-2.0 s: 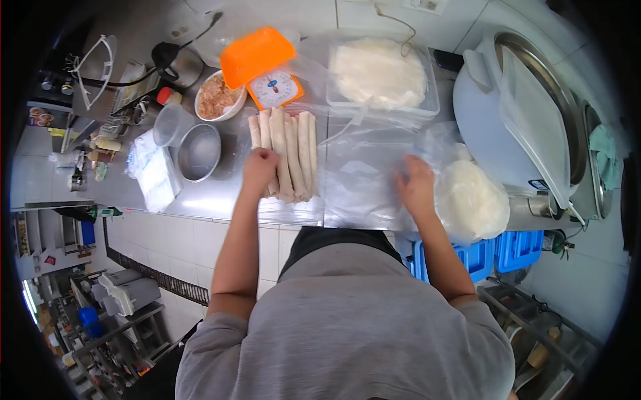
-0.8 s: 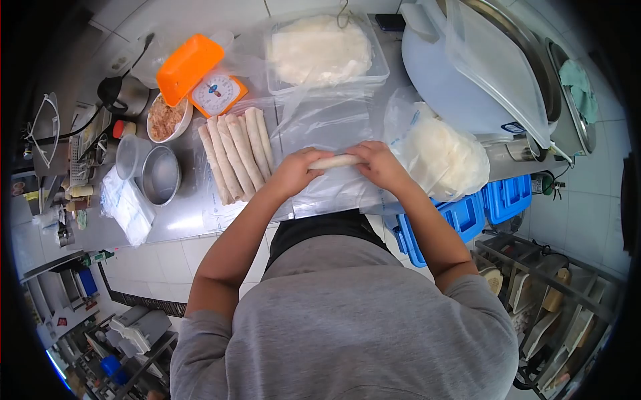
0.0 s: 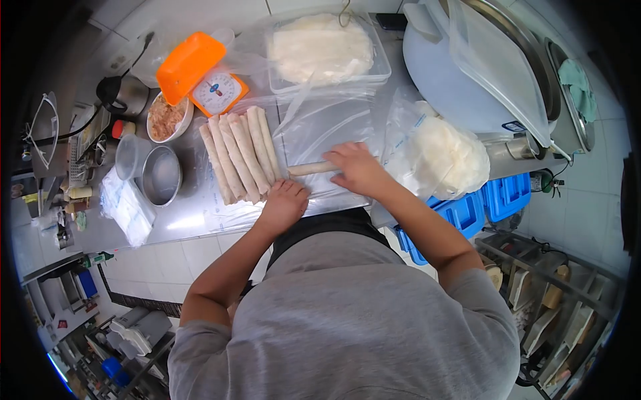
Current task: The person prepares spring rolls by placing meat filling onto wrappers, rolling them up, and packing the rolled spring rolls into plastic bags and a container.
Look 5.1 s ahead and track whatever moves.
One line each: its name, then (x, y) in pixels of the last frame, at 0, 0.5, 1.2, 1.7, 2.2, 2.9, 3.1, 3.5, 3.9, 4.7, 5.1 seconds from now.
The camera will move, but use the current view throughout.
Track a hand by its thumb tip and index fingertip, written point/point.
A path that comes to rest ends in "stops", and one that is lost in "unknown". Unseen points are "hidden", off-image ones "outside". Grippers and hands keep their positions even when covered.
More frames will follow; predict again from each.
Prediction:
spring roll: (322, 167) (319, 171) (324, 156) (329, 163) (317, 158) (333, 156) (338, 155) (337, 158) (314, 166) (347, 169) (347, 169)
spring roll: hidden hidden hidden (228, 155) (230, 144) (336, 133) (335, 146) (337, 152) (313, 158) (350, 162) (350, 162)
spring roll: hidden hidden hidden hidden hidden hidden hidden hidden (233, 152) (229, 137) (329, 125)
clear plastic sheet: (325, 150) (321, 143) (327, 126) (324, 127) (320, 129) (329, 117) (325, 119) (330, 124) (330, 130) (336, 140) (336, 140)
left hand: (306, 202)/(308, 193) (305, 198)/(305, 189) (295, 154)/(303, 139) (304, 174)/(301, 160) (257, 157)/(236, 149) (316, 147)/(322, 128) (316, 159)/(323, 137) (309, 163)/(311, 148) (298, 143)/(299, 125) (253, 162)/(236, 132) (309, 148)/(316, 123)
right hand: (333, 175)/(328, 163) (330, 173)/(326, 161) (351, 159)/(340, 148) (357, 163)/(354, 156) (341, 149)/(336, 141) (348, 129)/(348, 120) (354, 149)/(352, 134) (363, 157)/(358, 141) (335, 168)/(328, 150) (299, 121)/(295, 117) (353, 109)/(349, 105)

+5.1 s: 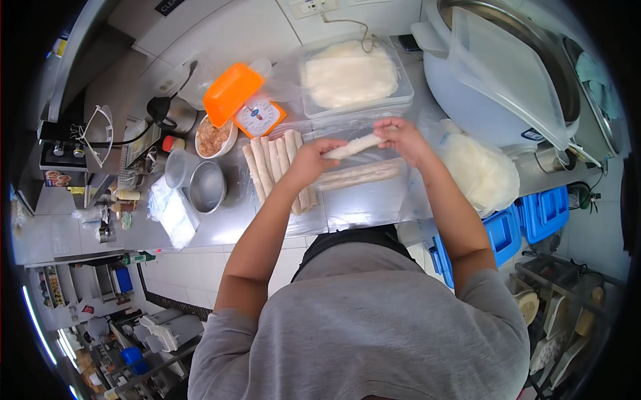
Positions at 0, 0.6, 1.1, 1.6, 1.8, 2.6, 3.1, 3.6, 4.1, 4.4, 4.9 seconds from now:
spring roll: (359, 180) (352, 161) hidden hidden hidden hidden hidden hidden hidden hidden hidden
clear plastic sheet: (361, 163) (356, 146) (351, 153) (346, 177) (349, 226) outside outside outside hidden hidden hidden
clear container of spring rolls: hidden hidden hidden hidden outside outside outside outside outside outside (481, 282)
left hand: (337, 167)/(343, 145) (333, 168)/(335, 157) (342, 166)/(340, 146) (326, 174)/(341, 159) (329, 219)/(356, 211) (430, 361)/(436, 356) (432, 363)/(434, 356) outside outside (458, 396)/(460, 393) (445, 281)/(442, 275)
right hand: (375, 131)/(373, 127) (381, 161)/(378, 150) (363, 157)/(361, 141) (347, 188)/(355, 169) (347, 241)/(362, 224) outside outside outside outside outside (513, 289)/(511, 290)

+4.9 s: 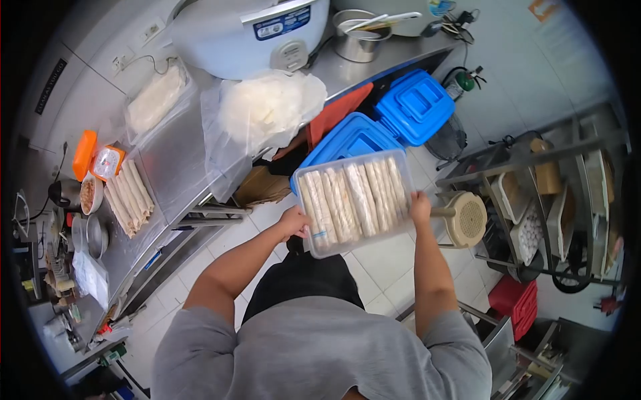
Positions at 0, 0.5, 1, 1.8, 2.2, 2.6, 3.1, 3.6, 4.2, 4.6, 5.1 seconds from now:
clear container of spring rolls: (356, 202) (348, 154) (349, 158) (328, 151) stops
clear plastic sheet with blue print: hidden hidden hidden hidden hidden (100, 151) (128, 170) (147, 163) (146, 165) (142, 168) (157, 165)
spring roll: hidden hidden hidden hidden (114, 207) (114, 207) (114, 207) (114, 207) (113, 204) (113, 166) (172, 195)
left hand: (311, 222)/(307, 219) (326, 193)/(321, 197) (326, 193)/(312, 198) (223, 260)/(219, 255) (112, 233)/(111, 227) (104, 255)/(104, 251) (114, 191)/(106, 176) (129, 174)/(119, 163) (115, 203)/(114, 206) (115, 184)/(111, 172) (148, 201)/(148, 192)
right hand: (412, 191)/(413, 195) (362, 134)/(369, 126) (350, 142)/(360, 132) (310, 135)/(309, 128) (142, 138)/(141, 130) (110, 141)/(106, 134) (153, 215)/(147, 216) (159, 154)/(165, 146) (162, 185)/(154, 173) (141, 149)/(142, 140) (183, 179)/(177, 169)

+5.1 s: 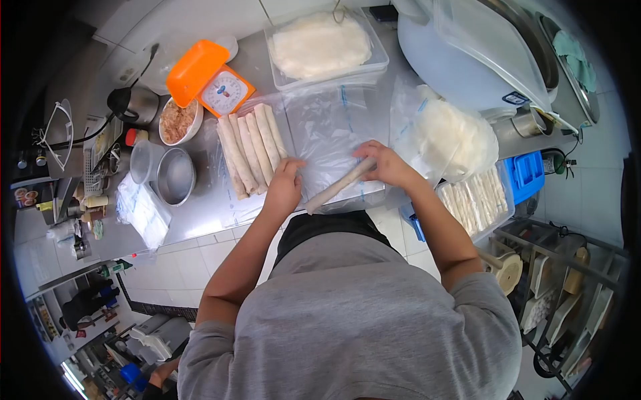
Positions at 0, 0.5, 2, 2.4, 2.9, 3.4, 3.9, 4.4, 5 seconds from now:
spring roll: (340, 184) (383, 172) (332, 176) (320, 179) (335, 177) (325, 175) (341, 185) (327, 181) (335, 184)
spring roll: hidden hidden (236, 154) (236, 154) (236, 154) (236, 154) (236, 154) (229, 147) (329, 143)
left hand: (299, 175)/(302, 164) (329, 197)/(324, 183) (286, 210)/(290, 200) (287, 213)/(293, 205) (292, 206)/(291, 201) (292, 166)/(286, 155) (312, 194)/(312, 184) (242, 161)/(229, 159) (305, 169)/(310, 150)
right hand: (362, 174)/(357, 159) (391, 179)/(378, 167) (383, 195)/(373, 185) (351, 175)/(345, 165) (395, 198)/(389, 197) (360, 174)/(350, 162) (375, 184)/(370, 181) (355, 169)/(353, 157) (352, 124)/(342, 114)

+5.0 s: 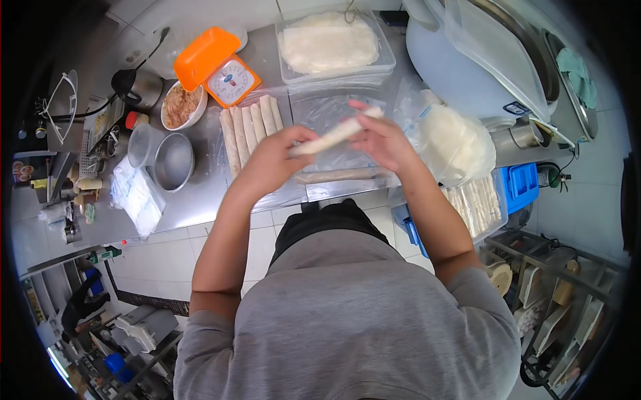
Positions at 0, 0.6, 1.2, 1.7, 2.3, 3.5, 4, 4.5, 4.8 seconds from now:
clear plastic sheet with blue print: (339, 140) (343, 135) (336, 127) (328, 128) (333, 129) (340, 155) (335, 127) (407, 189) (493, 222)
spring roll: (339, 176) (345, 186) (327, 163) (317, 163) (325, 164) (341, 161) hidden hidden hidden
spring roll: (335, 135) (346, 176) (327, 154) (316, 156) (325, 157) (340, 153) hidden hidden hidden
spring roll: (230, 143) (230, 143) (230, 143) (228, 136) (259, 98) (338, 144) hidden hidden hidden
left hand: (310, 159)/(316, 141) (322, 196)/(326, 171) (283, 130)/(271, 116) (236, 147)/(223, 147) (273, 98)/(267, 88) (318, 174)/(319, 166) (307, 129)/(313, 117) (369, 176)/(372, 167) (480, 213)/(487, 208)
right hand: (359, 119)/(349, 110) (376, 188)/(372, 172) (357, 158)/(354, 144) (331, 144)/(327, 131) (312, 139)/(313, 117) (373, 168)/(365, 157) (367, 133)/(365, 114) (435, 206)/(432, 194) (501, 237)/(502, 230)

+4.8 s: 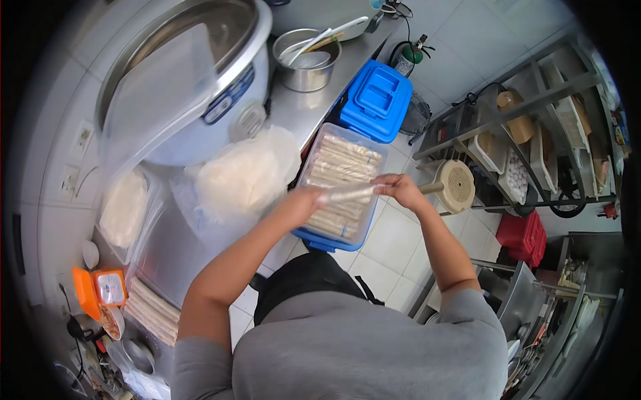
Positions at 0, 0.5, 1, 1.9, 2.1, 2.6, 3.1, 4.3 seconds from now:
clear plastic sheet with blue print: (349, 193) (348, 165) hidden hidden hidden hidden hidden hidden
round spring roll wrapper: hidden hidden (105, 228) (108, 223) (109, 226) (100, 322) (120, 304) (152, 333)
left hand: (321, 206)/(325, 191) (327, 173)/(328, 157) (213, 281)/(209, 270) (148, 365)/(144, 361) (152, 367)/(149, 362) (134, 351)/(126, 338) (127, 301)/(133, 293) (168, 366)/(159, 362)
right hand: (376, 192)/(372, 182) (374, 171)/(370, 166) (218, 222)/(207, 220) (124, 225)/(124, 220) (112, 209)/(116, 207) (70, 280)/(74, 279) (120, 253)/(121, 256) (119, 317)/(108, 315)

